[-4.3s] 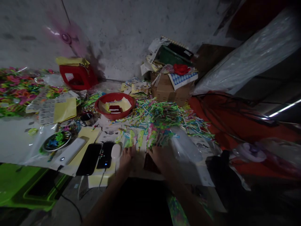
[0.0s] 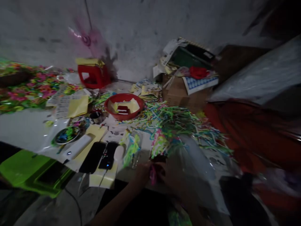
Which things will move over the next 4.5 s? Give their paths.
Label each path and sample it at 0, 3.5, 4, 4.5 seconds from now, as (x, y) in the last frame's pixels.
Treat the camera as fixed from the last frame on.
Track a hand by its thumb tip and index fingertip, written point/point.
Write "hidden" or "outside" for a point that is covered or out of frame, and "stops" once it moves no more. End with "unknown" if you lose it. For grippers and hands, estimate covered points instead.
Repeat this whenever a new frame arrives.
blue plastic strip bundle: (136, 143) (147, 182) (151, 174) hidden

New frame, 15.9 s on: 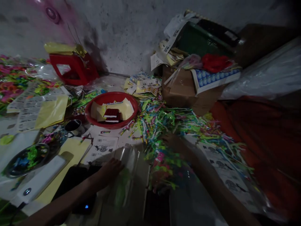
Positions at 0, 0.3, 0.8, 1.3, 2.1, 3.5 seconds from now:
lime green plastic strip bundle: (122, 187) (122, 187) (137, 208) (141, 224) (145, 197) outside
left hand: (116, 171)/(121, 170) (115, 166)/(125, 161) (134, 212)/(140, 201) outside (152, 204)/(159, 196) outside

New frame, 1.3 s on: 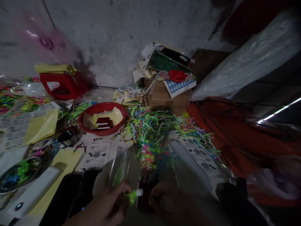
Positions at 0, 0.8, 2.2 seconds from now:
lime green plastic strip bundle: (132, 196) (134, 177) (108, 210)
left hand: (117, 210)/(130, 197) (138, 177)/(143, 172) (138, 220)/(143, 212)
right hand: (152, 200)/(151, 198) (150, 177)/(146, 177) (147, 221)/(143, 212)

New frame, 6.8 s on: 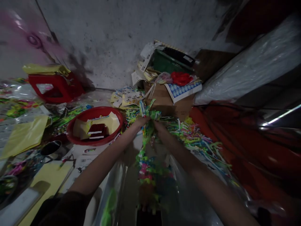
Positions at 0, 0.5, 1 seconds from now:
large bunch of multicolored plastic strips: (148, 121) (121, 135) (105, 201)
left hand: (151, 114)/(151, 114) (123, 136)/(124, 134) (103, 209)/(109, 194)
right hand: (148, 116)/(147, 118) (120, 134)/(122, 131) (108, 187)/(110, 184)

